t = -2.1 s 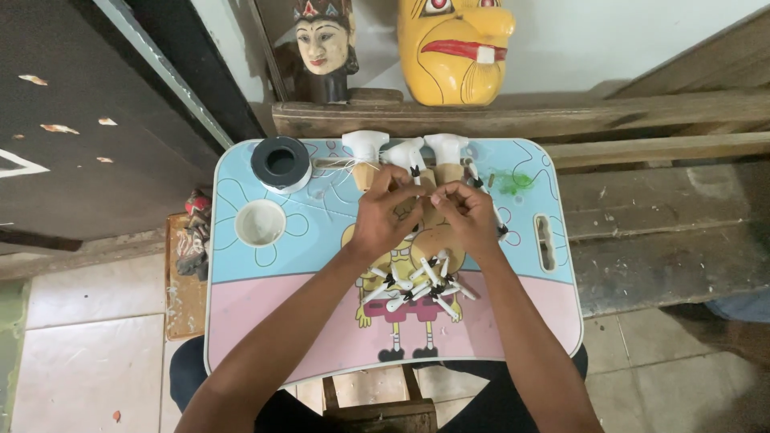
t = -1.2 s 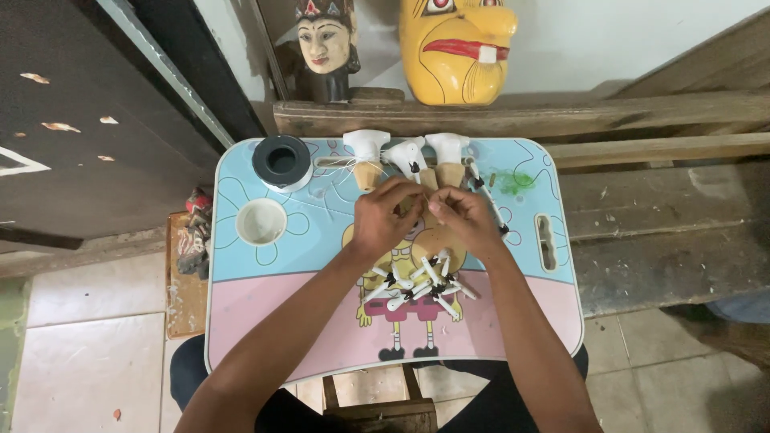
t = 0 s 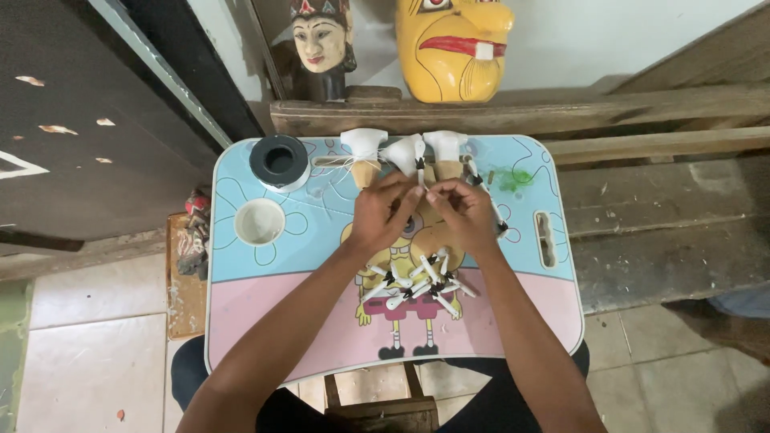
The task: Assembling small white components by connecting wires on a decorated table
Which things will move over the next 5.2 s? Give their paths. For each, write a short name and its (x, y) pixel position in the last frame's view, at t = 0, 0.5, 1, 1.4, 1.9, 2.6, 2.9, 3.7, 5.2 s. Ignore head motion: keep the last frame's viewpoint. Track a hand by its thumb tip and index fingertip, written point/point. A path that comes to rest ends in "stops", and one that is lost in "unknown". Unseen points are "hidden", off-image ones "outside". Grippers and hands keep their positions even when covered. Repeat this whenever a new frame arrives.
right hand: (429, 196)/(428, 194) (429, 205)/(426, 194) (438, 190)/(440, 197) (449, 184)/(453, 177) (417, 206)/(427, 192) (445, 207)/(441, 209) (456, 182)/(454, 192) (435, 186)/(435, 179) (427, 193)/(430, 164)

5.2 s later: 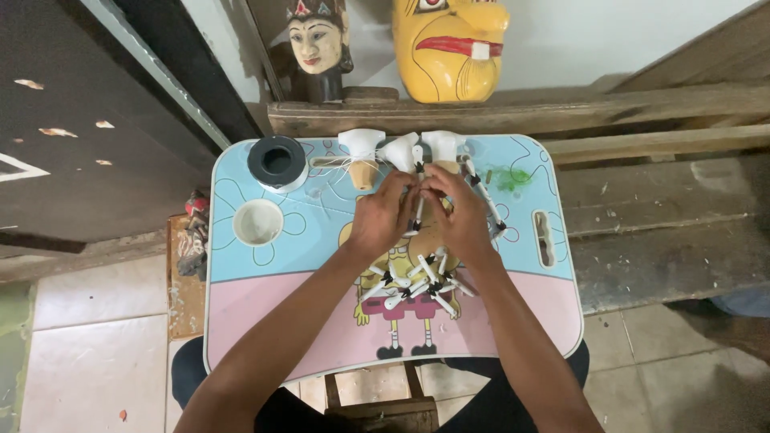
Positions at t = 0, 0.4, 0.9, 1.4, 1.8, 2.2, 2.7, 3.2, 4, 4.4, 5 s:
white jointed puppet arm with black bands: (420, 195) (424, 196) (425, 196) (426, 195) (419, 193) (427, 192) (429, 193) (424, 193) (429, 187) (425, 190) (434, 188)
left hand: (415, 190)/(413, 185) (418, 192)/(416, 187) (421, 195)/(423, 190) (421, 193)/(419, 191) (415, 194)/(413, 194) (401, 184)/(406, 187) (392, 182)/(396, 183) (410, 189)/(413, 178) (420, 192)/(423, 197) (418, 192)/(422, 200) (415, 192)/(419, 204)
right hand: (425, 192)/(427, 164) (428, 191)/(435, 176) (430, 185)/(439, 174) (425, 189)/(440, 182) (422, 190)/(433, 182) (432, 189)/(438, 177) (433, 191)/(437, 176) (430, 192)/(429, 177) (425, 194)/(437, 173) (423, 197)/(427, 179) (431, 197)/(421, 182)

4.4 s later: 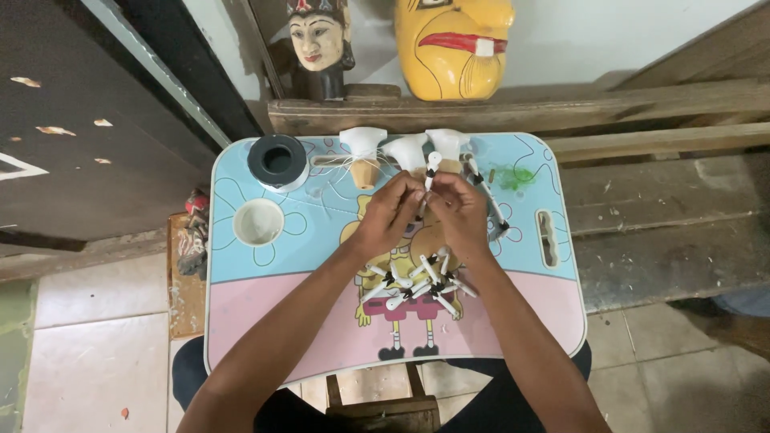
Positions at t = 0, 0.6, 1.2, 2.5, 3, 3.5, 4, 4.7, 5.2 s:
white jointed puppet arm with black bands: (427, 189) (436, 187) (440, 186) (428, 187) (431, 186) (432, 183) (440, 177) (435, 186) (430, 185)
left hand: (420, 191)/(424, 199) (417, 191)/(421, 203) (417, 192)/(420, 200) (418, 188)/(405, 205) (421, 192)/(410, 209) (420, 186)/(418, 168) (417, 186)/(420, 181) (413, 183)/(414, 181) (416, 184)/(419, 177)
right hand: (425, 196)/(429, 178) (433, 196)/(424, 181) (437, 192)/(441, 168) (424, 196)/(433, 168) (429, 193)/(434, 168) (429, 188)/(439, 165) (439, 183)/(440, 168) (460, 175)/(455, 166) (462, 212)/(469, 186)

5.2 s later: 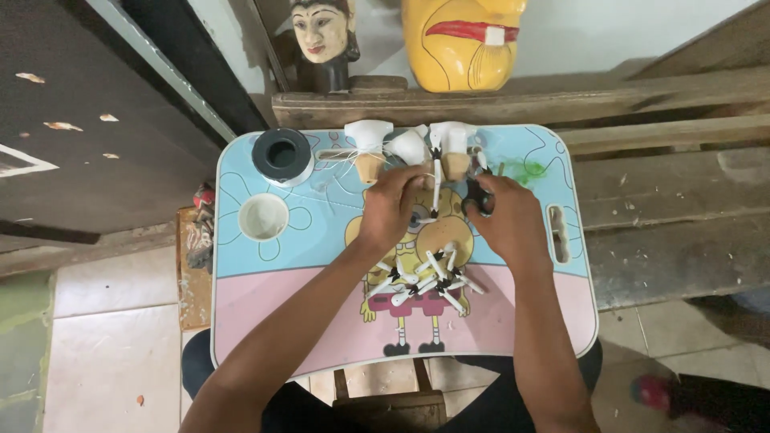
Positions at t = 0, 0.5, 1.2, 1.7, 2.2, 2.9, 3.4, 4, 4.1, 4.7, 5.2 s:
white jointed puppet arm with black bands: (437, 180) (436, 178) (436, 179) (437, 179) (443, 176) (433, 177) (431, 178) (426, 175) (429, 176) (427, 175) (420, 176)
black-handled scissors: (476, 192) (479, 191) (456, 189) (458, 188) (461, 189) (451, 211) (442, 219) (435, 212) (434, 212) (430, 209) (423, 212)
left hand: (423, 179)/(426, 172) (422, 180)/(426, 173) (428, 185)/(428, 177) (423, 180)/(429, 180) (432, 187)/(438, 183) (422, 181)/(428, 178) (419, 181)/(426, 181) (413, 179)/(423, 182) (413, 179)/(422, 180) (411, 176)/(421, 183) (402, 172)/(414, 181)
right hand: (469, 207)/(477, 181) (477, 210)/(483, 183) (446, 210)/(459, 182) (451, 208)/(462, 181) (456, 210)/(468, 181) (435, 229)/(436, 221) (425, 247)/(433, 237) (422, 236)/(426, 224) (419, 239)/(425, 224) (414, 232)/(418, 223) (405, 236)/(413, 226)

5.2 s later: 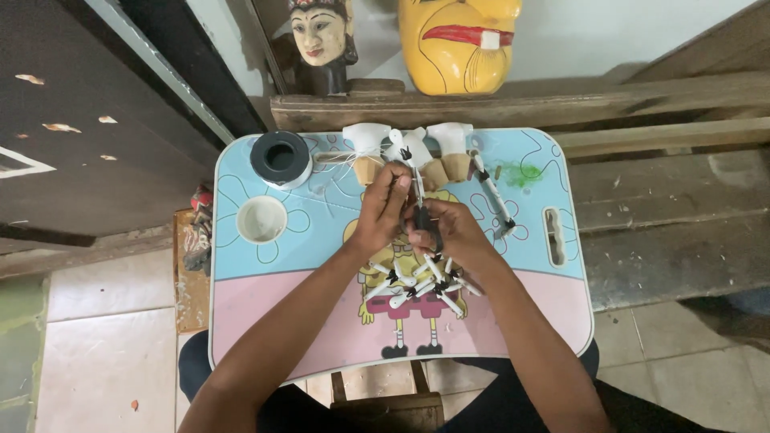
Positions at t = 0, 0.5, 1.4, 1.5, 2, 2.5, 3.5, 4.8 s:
white jointed puppet arm with black bands: (417, 178) (416, 176) (414, 173) (413, 172) (409, 173) (416, 181) (420, 192) (471, 174)
black-handled scissors: (421, 213) (419, 212) (420, 203) (421, 202) (449, 190) (441, 194) (449, 193) (460, 186)
thin white string: hidden hidden hidden hidden hidden (405, 175) hidden (427, 180)
left hand: (400, 174)/(412, 183) (401, 174)/(414, 180) (404, 172)/(413, 177) (404, 173)/(414, 177) (404, 170)/(415, 175) (404, 171)/(414, 176) (423, 182)/(423, 178) (416, 180)/(423, 187)
right hand: (403, 237)/(412, 227) (403, 237)/(404, 218) (411, 221)/(415, 221) (411, 222)/(414, 222) (417, 197)/(436, 179) (417, 206)/(429, 191) (424, 210)/(438, 187) (450, 203)/(460, 179)

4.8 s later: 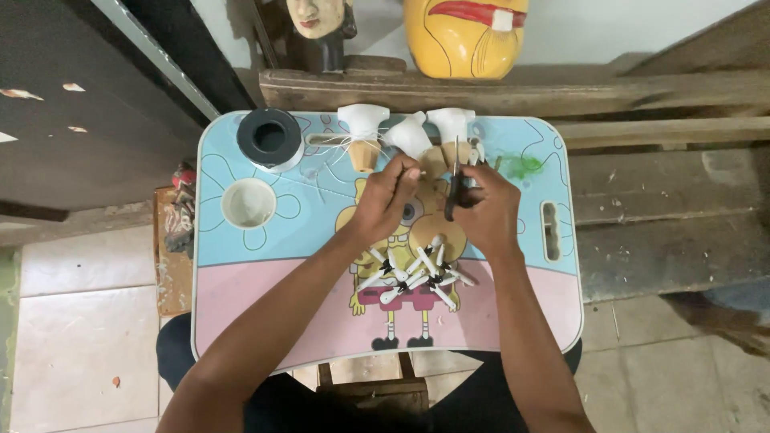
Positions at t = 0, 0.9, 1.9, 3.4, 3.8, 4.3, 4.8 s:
black-handled scissors: (456, 180) (449, 182) (444, 210) hidden hidden (447, 229) (447, 229)
thin white string: (423, 173) (412, 172) (406, 167) (415, 187) (415, 187) (435, 181) (431, 181)
left hand: (412, 173)/(419, 180) (444, 217)/(414, 190) (400, 182)/(408, 186) (408, 203)/(419, 148) (408, 206)/(422, 152) (409, 194)/(432, 172) (432, 195)/(431, 156)
right hand: (445, 197)/(457, 173) (438, 206)/(444, 177) (446, 227)/(445, 214) (419, 189)/(417, 178) (424, 184)/(417, 178) (454, 170)/(447, 172) (434, 177)/(430, 178)

